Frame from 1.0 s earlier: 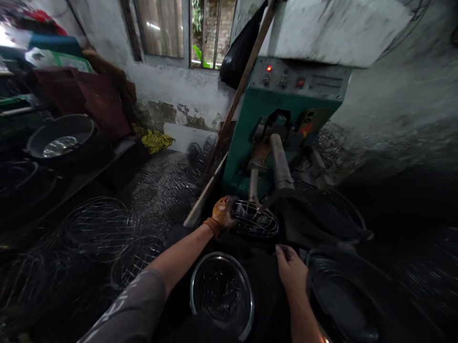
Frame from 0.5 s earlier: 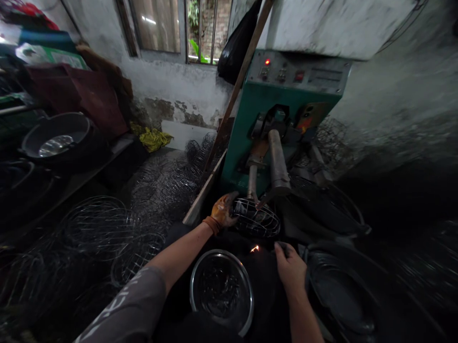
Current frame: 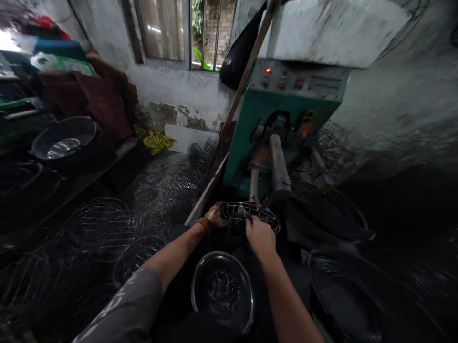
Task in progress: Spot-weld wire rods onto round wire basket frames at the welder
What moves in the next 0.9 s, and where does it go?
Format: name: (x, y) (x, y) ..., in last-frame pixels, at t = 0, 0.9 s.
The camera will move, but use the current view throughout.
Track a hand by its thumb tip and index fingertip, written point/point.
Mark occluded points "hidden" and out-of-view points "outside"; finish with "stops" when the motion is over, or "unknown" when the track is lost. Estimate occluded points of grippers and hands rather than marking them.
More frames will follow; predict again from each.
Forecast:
right hand: (249, 220)/(250, 220) (270, 223)/(269, 225)

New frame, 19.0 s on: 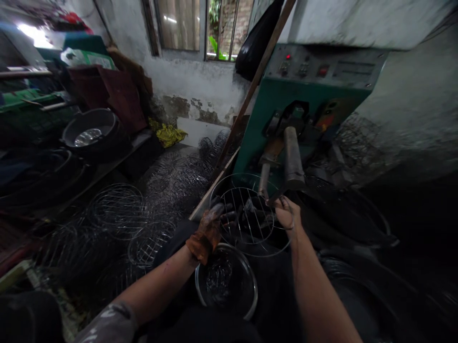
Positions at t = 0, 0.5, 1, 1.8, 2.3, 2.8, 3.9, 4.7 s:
round wire basket frame with outer ring: (250, 215) (251, 215) (253, 215) (245, 203) (247, 201) (249, 210) (247, 191) hidden
right hand: (272, 197)/(270, 201) (280, 222)/(279, 227) (280, 220)/(277, 223) (273, 201)/(268, 204) (272, 230)/(268, 234) (279, 225)/(275, 233) (275, 208)/(275, 210) (259, 227)/(255, 230)

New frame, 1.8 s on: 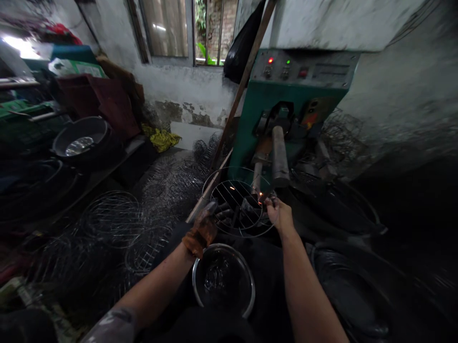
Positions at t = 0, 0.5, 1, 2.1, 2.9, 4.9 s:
round wire basket frame with outer ring: (239, 202) (239, 201) (243, 209) (240, 191) hidden (244, 187)
left hand: (213, 207)/(217, 198) (207, 185)/(216, 182) (213, 201)/(222, 200) (224, 205)/(221, 197) unknown
right hand: (266, 199)/(262, 202) (265, 227)/(262, 231) (272, 222)/(269, 230) (268, 205)/(268, 207) (253, 225)/(250, 228) (268, 204)/(268, 206)

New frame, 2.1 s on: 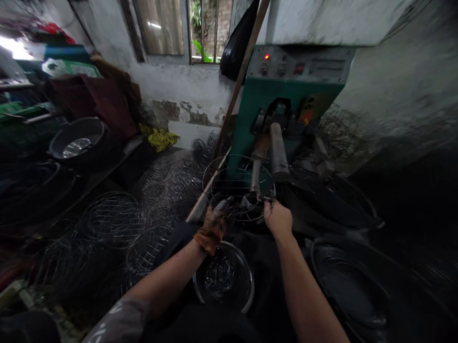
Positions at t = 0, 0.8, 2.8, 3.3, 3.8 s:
round wire basket frame with outer ring: (239, 189) hidden (243, 185) (241, 191) (238, 198)
right hand: (267, 202)/(267, 204) (253, 222)/(250, 225) (267, 201)/(267, 203) (249, 222)/(247, 225) (262, 215)/(261, 219)

